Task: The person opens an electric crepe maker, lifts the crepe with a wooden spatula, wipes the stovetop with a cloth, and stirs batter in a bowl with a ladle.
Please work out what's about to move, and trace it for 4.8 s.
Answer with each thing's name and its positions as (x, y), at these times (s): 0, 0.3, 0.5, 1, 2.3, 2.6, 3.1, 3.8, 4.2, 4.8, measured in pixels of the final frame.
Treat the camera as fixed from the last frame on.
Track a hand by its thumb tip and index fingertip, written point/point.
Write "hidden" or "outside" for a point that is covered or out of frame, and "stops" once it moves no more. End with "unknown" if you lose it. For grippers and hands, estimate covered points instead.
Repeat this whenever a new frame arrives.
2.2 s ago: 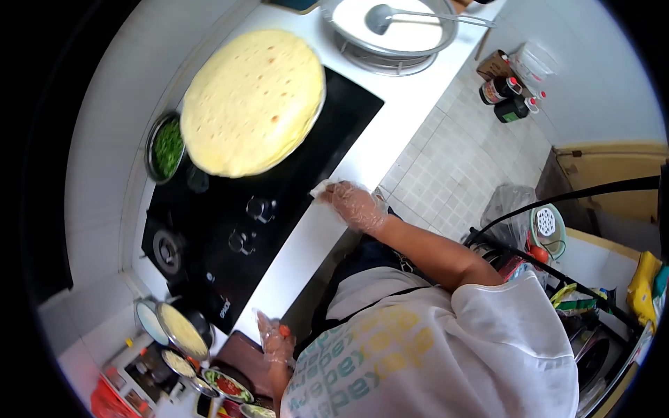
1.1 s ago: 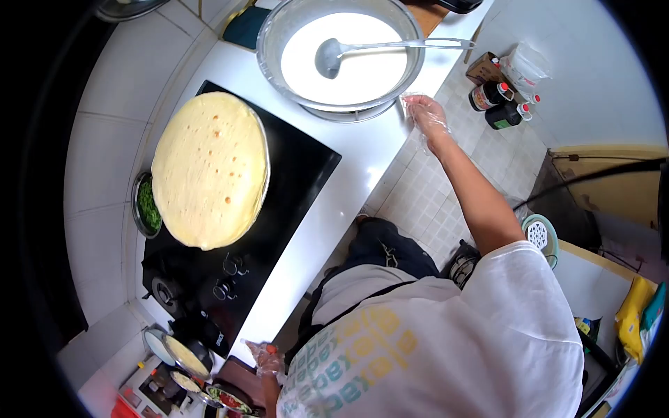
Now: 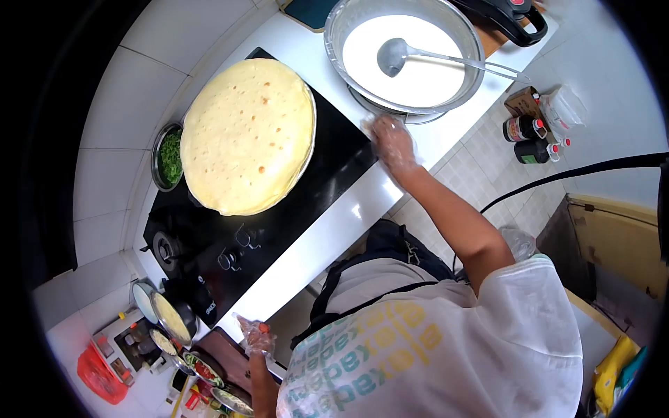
small white wiping cloth: (369, 125) (374, 138) (372, 144) (260, 241) (237, 315) (230, 294) (216, 280) (259, 267) (234, 314) (244, 335)
orange carrot piece: (263, 328) (266, 328) (266, 326) (267, 326) (242, 352) (236, 348) (248, 340) (249, 340) (224, 344) (232, 338)
left hand: (254, 318)/(260, 324) (260, 323)/(264, 332) (271, 331)/(263, 328) (271, 332)/(261, 325) (245, 352)/(237, 350) (238, 346)/(230, 345) (244, 341)/(240, 335) (244, 341)/(240, 334) (230, 340)/(226, 339) (240, 336)/(235, 338)
right hand: (381, 134)/(376, 131) (379, 144)/(377, 143) (374, 151)/(377, 152) (271, 245)/(262, 246) (248, 317)/(240, 316) (239, 301)/(230, 300) (225, 285)/(215, 280) (265, 274)/(258, 267) (233, 310)/(233, 310) (244, 335)/(245, 328)

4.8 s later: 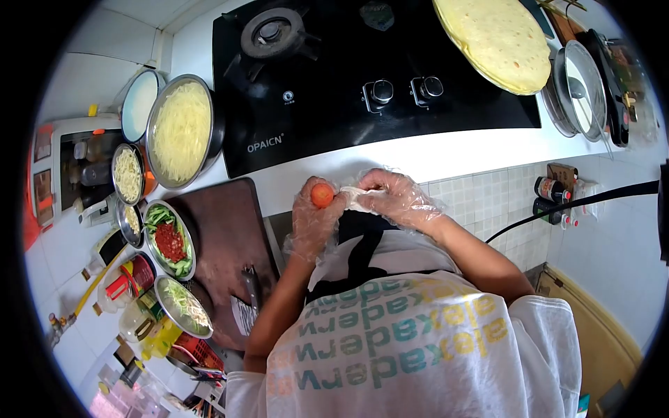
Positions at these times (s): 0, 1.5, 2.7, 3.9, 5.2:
small white wiping cloth: (355, 196) (337, 46) (344, 35) (479, 119) (468, 99)
orange carrot piece: (322, 194) (273, 194) (270, 191) (289, 187) hidden
left hand: (343, 196)/(330, 196) (288, 188)/(283, 187) (287, 189)/(279, 184) (336, 193)/(313, 170) unknown
right hand: (362, 195)/(360, 187) (345, 48)/(342, 40) (359, 40)/(358, 36) (483, 126)/(485, 121) (472, 111)/(472, 101)

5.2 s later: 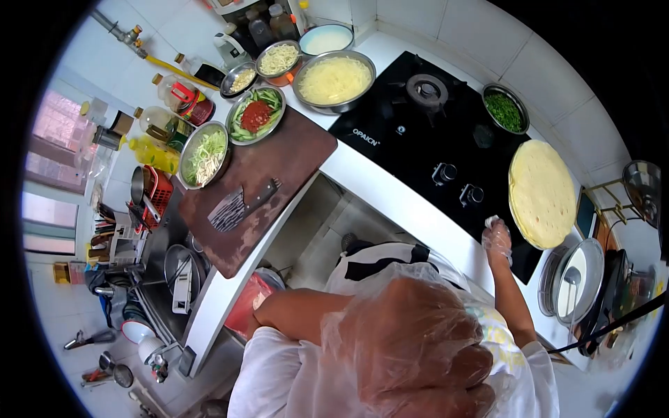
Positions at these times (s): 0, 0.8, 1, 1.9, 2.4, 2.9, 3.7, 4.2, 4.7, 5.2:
small white wiping cloth: (491, 222) (383, 143) (377, 135) (374, 146) (375, 145) (373, 149) (523, 287) (542, 335) (560, 339) (569, 330)
orange carrot piece: hidden hidden hidden (190, 190) (186, 183) (178, 178) (442, 236) (517, 319) (552, 297) (555, 291)
left hand: outside/(463, 407) (250, 237)/(237, 203) (241, 173)/(232, 151) (195, 182)/(188, 183) (192, 178)/(184, 180) (190, 165)/(184, 168) (452, 245)/(451, 240) (517, 324)/(520, 320) (550, 307)/(552, 302) (554, 299)/(554, 295)
right hand: (488, 230)/(493, 225) (391, 156)/(393, 149) (388, 148)/(386, 140) (388, 157)/(386, 152) (388, 156)/(387, 151) (384, 158)/(383, 159) (513, 297)/(516, 292) (535, 335)/(537, 334) (554, 340)/(554, 338) (558, 331)/(561, 329)

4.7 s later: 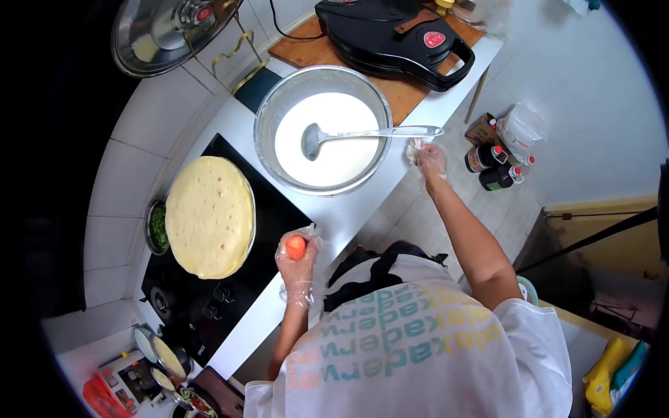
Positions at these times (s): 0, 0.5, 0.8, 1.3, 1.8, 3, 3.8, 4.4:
small white wiping cloth: (413, 152) (407, 121) (406, 120) (413, 120) (406, 130) stops
orange carrot piece: (296, 247) (297, 226) (309, 220) (303, 219) (285, 207) (304, 211) (293, 213) (295, 212)
metal ladle: (359, 134) (359, 134) (359, 134) (359, 134) (359, 134) (356, 119) (362, 130) (359, 125)
left hand: (314, 242)/(306, 241) (314, 216)/(309, 216) (325, 208)/(319, 211) (315, 207)/(310, 208) (299, 193)/(295, 195) (321, 200)/(316, 201) (309, 202)/(304, 204) (312, 201)/(306, 204)
right hand: (417, 152)/(416, 150) (409, 139)/(405, 134) (407, 142)/(407, 137) (422, 130)/(417, 120) (440, 108)/(433, 109) (415, 108)/(406, 99) (381, 118)/(375, 120) (386, 117)/(376, 115)

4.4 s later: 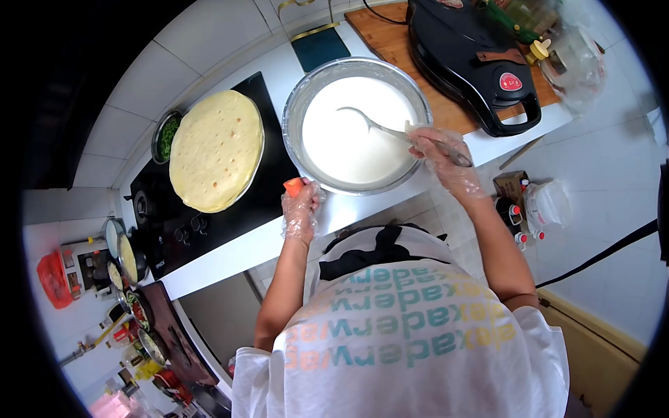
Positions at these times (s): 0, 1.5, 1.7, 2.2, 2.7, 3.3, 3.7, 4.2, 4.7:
metal ladle: (394, 133) (411, 131) (404, 113) (398, 117) (396, 128) (413, 131) (401, 132) stops
right hand: (422, 142)/(414, 134) (436, 128)/(430, 125) (426, 122)/(419, 118) (422, 127)/(416, 122) (424, 132)/(416, 129) (436, 122)/(430, 123) (426, 126)/(419, 124) (430, 123)/(426, 124) (432, 116)/(427, 115)

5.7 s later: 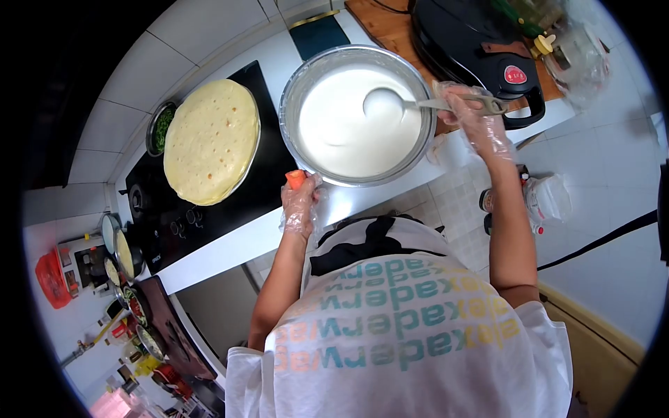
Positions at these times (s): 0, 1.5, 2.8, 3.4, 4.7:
orange carrot piece: (296, 179) (295, 179) (296, 178) (284, 185) hidden
metal ladle: (424, 103) (400, 101) (400, 94) (395, 116) (418, 117)
left hand: (317, 176)/(311, 177) (317, 176)/(311, 177) (318, 176)/(311, 177) (309, 180)/(292, 179) (460, 291)/(466, 287)
right hand: (445, 95)/(438, 94) (423, 100)/(417, 100) (417, 98)/(411, 99) (423, 113)/(418, 113) (433, 115)/(426, 113)

